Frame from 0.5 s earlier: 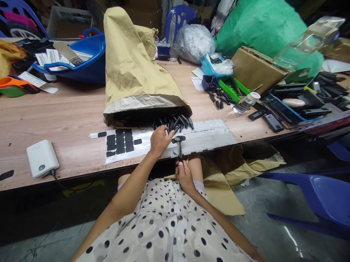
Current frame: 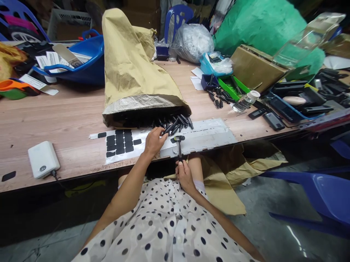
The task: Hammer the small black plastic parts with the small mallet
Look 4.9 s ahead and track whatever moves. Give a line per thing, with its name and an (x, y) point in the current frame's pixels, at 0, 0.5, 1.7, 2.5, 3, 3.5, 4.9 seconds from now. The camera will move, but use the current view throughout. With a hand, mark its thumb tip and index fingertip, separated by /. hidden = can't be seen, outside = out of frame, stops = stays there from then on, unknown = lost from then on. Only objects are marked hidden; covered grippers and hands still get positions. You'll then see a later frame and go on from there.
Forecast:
small mallet with black handle: (180, 151) (180, 151) (167, 158) (177, 153) (178, 152) (178, 152) (169, 156)
small black plastic parts: (168, 130) (159, 144) (156, 147) (158, 146) (162, 154) hidden hidden
left hand: (165, 134)/(165, 133) (157, 146)/(157, 143) (157, 147)/(159, 146) (158, 148)/(159, 144) (160, 155)/(162, 153) (159, 175)/(160, 174) (154, 146)/(155, 143)
right hand: (179, 161)/(175, 164) (179, 163)/(175, 164) (171, 168)/(168, 167) (178, 164)/(174, 164) (177, 162)/(174, 166) (177, 162)/(174, 166) (173, 166)/(169, 167)

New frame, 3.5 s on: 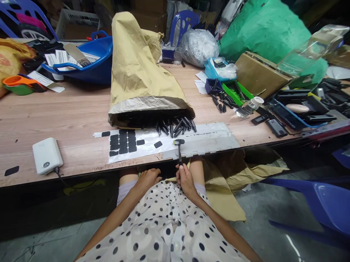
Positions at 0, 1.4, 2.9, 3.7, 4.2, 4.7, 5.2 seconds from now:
small mallet with black handle: (180, 154) (171, 158) (178, 155) (177, 154) (176, 154) (177, 155) (170, 158)
small black plastic parts: hidden hidden hidden hidden (160, 128) (155, 145) (155, 146)
left hand: (160, 176)/(161, 176) (156, 147)/(157, 144) (157, 147)/(157, 144) (158, 179)/(158, 181) (163, 132)/(160, 133) (154, 148)/(155, 145) (156, 148)/(157, 144)

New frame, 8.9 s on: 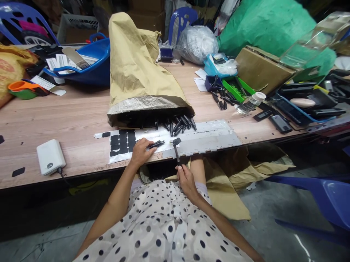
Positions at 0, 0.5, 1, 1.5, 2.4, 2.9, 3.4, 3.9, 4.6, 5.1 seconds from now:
small mallet with black handle: (177, 154) (167, 158) (170, 157) (176, 154) (176, 154) (181, 154) (179, 155) (179, 160) (180, 162) (189, 158)
small black plastic parts: hidden hidden hidden hidden hidden (169, 128) (156, 147) (166, 151) stops
left hand: (154, 148)/(155, 145) (156, 148)/(157, 146) (156, 149)/(157, 146) (157, 148)/(156, 147) (162, 171)/(164, 169) (171, 130)/(169, 133) (155, 149)/(155, 147) (166, 153)/(167, 150) stops
right hand: (179, 165)/(175, 171) (171, 168)/(168, 171) (173, 167)/(170, 170) (176, 165)/(172, 169) (173, 169)/(178, 168) (182, 166)/(176, 168) (181, 167)/(175, 168) (182, 174)/(178, 169) (184, 176)/(181, 170) (189, 172)/(184, 175)

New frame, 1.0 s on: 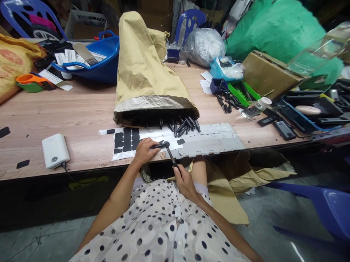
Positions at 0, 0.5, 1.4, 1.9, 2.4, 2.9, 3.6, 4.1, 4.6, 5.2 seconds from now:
small mallet with black handle: (172, 157) (178, 155) (178, 155) (183, 154) (181, 155) (181, 161) (182, 163) (191, 159) hidden hidden
small black plastic parts: hidden hidden hidden (172, 129) (159, 147) (168, 151) (167, 151) (169, 152) (170, 170) hidden
left hand: (158, 148)/(159, 146) (159, 147)/(158, 146) (163, 170)/(165, 169) (174, 130)/(172, 133) (157, 149)/(157, 147) (168, 153)/(169, 150) (169, 153)/(170, 150) (169, 153)/(169, 151) (168, 173)/(170, 170) (181, 148)/(181, 148)
right hand: (175, 167)/(171, 171) (178, 165)/(174, 169) (175, 169)/(179, 169) (183, 166)/(177, 169) (183, 167)/(176, 168) (183, 174)/(179, 170) (186, 177)/(182, 171) (191, 173)/(185, 176) unknown

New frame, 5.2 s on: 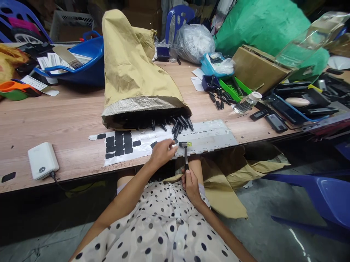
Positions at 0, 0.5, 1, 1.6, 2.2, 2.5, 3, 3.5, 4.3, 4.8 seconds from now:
small mallet with black handle: hidden (185, 157) (181, 161) (181, 162) (189, 156) (188, 156) (188, 156) (187, 156) (175, 162) (181, 162)
small black plastic parts: (177, 132) (170, 141) (166, 150) (165, 150) (168, 150) (170, 170) hidden hidden hidden hidden
small black plastic parts: hidden hidden hidden hidden hidden hidden hidden (172, 131) (166, 149) (165, 149)
left hand: (176, 148)/(175, 148) (168, 144)/(167, 143) (165, 152)/(166, 150) (165, 152)/(165, 151) (167, 152)/(165, 153) (165, 171)/(167, 168) (164, 174)/(163, 175) (169, 134)/(169, 133) (166, 150)/(166, 150) (166, 150)/(167, 149)

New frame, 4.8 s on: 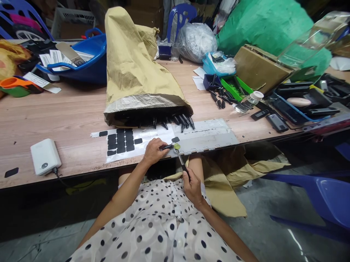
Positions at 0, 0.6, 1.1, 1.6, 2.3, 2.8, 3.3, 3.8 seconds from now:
small mallet with black handle: (182, 160) (188, 155) (187, 154) (186, 154) (186, 154) (187, 154) (180, 161) (179, 160)
small black plastic parts: (166, 147) (168, 146) (168, 170) hidden hidden hidden hidden hidden
small black plastic parts: hidden hidden hidden hidden (163, 128) (168, 146) (164, 148) (163, 148)
left hand: (167, 148)/(167, 147) (168, 148)/(166, 148) (163, 172)/(165, 169) (165, 171)/(162, 175) (163, 134)/(161, 137) (166, 149)/(167, 146) stops

